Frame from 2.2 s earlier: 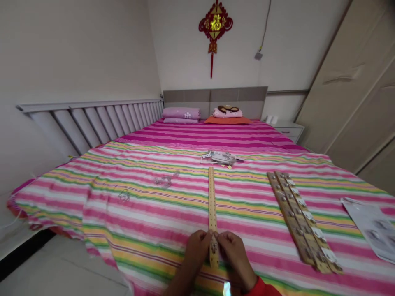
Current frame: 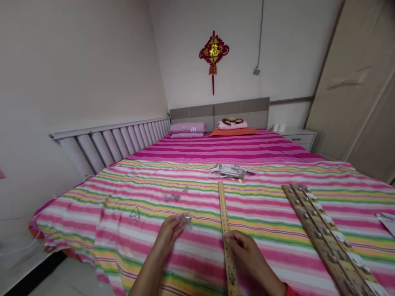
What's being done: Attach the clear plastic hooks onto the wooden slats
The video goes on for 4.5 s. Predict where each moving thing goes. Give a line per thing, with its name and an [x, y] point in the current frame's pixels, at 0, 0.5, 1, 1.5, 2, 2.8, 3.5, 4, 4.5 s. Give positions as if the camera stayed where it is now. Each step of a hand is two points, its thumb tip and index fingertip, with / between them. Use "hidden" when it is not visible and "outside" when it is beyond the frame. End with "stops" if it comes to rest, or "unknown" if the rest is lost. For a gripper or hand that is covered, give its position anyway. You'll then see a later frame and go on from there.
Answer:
clear plastic hook: [185, 219] [197, 221] [200, 218] [213, 225] [229, 240] [228, 241] [228, 244] stops
left hand: [180, 217]/[175, 219] [192, 217]/[189, 220] [198, 223]/[192, 209] [206, 218]/[205, 218] [225, 236]/[222, 235] [224, 236]/[223, 236] [223, 236]/[222, 234] [221, 233]/[221, 235] [217, 226]/[220, 231]
right hand: [228, 239]/[231, 248] [202, 218]/[197, 218] [200, 214]/[201, 219] [216, 221]/[217, 225] [231, 241]/[234, 243] [232, 239]/[235, 244] [232, 239]/[229, 235] stops

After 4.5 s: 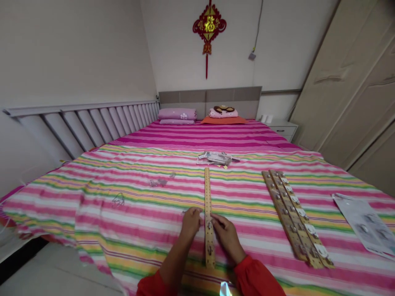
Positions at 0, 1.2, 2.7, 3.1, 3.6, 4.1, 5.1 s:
clear plastic hook: [186, 212] [186, 210] [210, 204] [209, 199] [209, 200] [209, 200] [206, 190]
left hand: [199, 208]/[202, 212] [186, 210]/[185, 209] [208, 205]/[205, 205] [207, 200]/[206, 202] [205, 202]/[204, 203] [205, 204]/[204, 204] [172, 178]/[173, 179]
right hand: [211, 218]/[210, 214] [215, 217]/[213, 218] [213, 199]/[214, 200] [211, 198]/[211, 197] [210, 200]/[211, 199] [210, 201]/[211, 201] [214, 199]/[213, 201]

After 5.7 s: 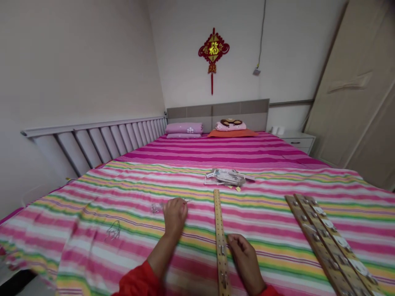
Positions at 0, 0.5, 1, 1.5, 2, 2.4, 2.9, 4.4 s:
clear plastic hook: [186, 201] [219, 246] [215, 246] [225, 246] [223, 230] [220, 226] stops
left hand: [185, 204]/[187, 204] [203, 248]/[212, 247] [207, 256]/[212, 253] [216, 254]/[218, 250] [220, 227]/[217, 227] [217, 226]/[216, 226] [216, 226]/[215, 228] [217, 226]/[217, 218]
right hand: [229, 237]/[227, 239] [231, 235]/[231, 244] [220, 259]/[218, 258] [228, 247]/[230, 257] [226, 228]/[229, 237] [223, 224]/[226, 230] stops

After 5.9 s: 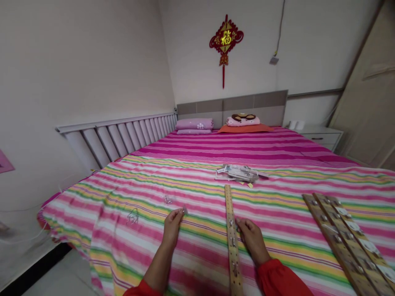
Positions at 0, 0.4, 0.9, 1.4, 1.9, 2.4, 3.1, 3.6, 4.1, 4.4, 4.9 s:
clear plastic hook: [183, 210] [187, 220] [188, 222] [187, 223] [179, 222] [196, 221] [225, 219] [233, 209] [233, 205] [235, 206] [236, 218]
left hand: [183, 211]/[184, 211] [182, 217]/[185, 216] [185, 219]/[188, 216] [185, 219]/[187, 217] [178, 218]/[180, 214] unknown
right hand: [237, 217]/[241, 228] [238, 215]/[242, 228] [196, 219]/[188, 213] [198, 220]/[193, 223] [200, 226]/[194, 228] [200, 227]/[196, 215] [229, 217]/[228, 218] [237, 207]/[239, 211] [237, 202]/[237, 202] [232, 212]/[235, 193] [239, 209]/[235, 208]

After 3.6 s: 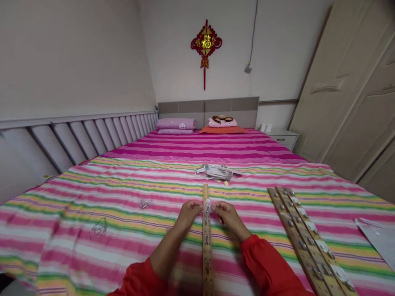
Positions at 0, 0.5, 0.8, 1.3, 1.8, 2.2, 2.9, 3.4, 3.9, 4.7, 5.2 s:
clear plastic hook: [207, 208] [208, 204] [210, 205] [210, 217] [210, 217] [210, 204] [206, 206] stops
left hand: [206, 205]/[203, 208] [205, 204]/[203, 206] [204, 206]/[202, 207] [205, 215]/[207, 217] [208, 211]/[209, 210] [206, 203]/[205, 204] [203, 205]/[202, 205] [204, 205]/[202, 206] unknown
right hand: [212, 206]/[214, 210] [212, 201]/[213, 201] [208, 211]/[211, 193] [213, 208]/[209, 208] [211, 215]/[214, 218] [213, 203]/[215, 207] [209, 204]/[212, 207] [209, 204]/[212, 207] [209, 204]/[212, 207] [213, 204]/[214, 209] [219, 220]/[221, 227]

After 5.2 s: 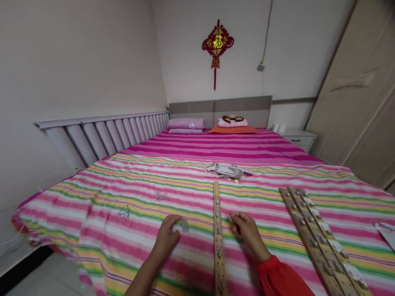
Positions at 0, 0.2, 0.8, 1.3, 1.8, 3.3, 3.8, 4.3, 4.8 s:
clear plastic hook: [185, 224] [185, 225] [203, 218] [213, 234] [216, 244] [217, 190] stops
left hand: [176, 231]/[182, 218] [182, 227]/[186, 223] [201, 220]/[199, 221] [213, 238]/[211, 238] [216, 241]/[214, 244] [217, 189]/[215, 188] stops
right hand: [230, 212]/[232, 219] [227, 220]/[228, 226] [212, 236]/[214, 230] [219, 231]/[217, 219] [218, 236]/[212, 235] [221, 190]/[224, 194] stops

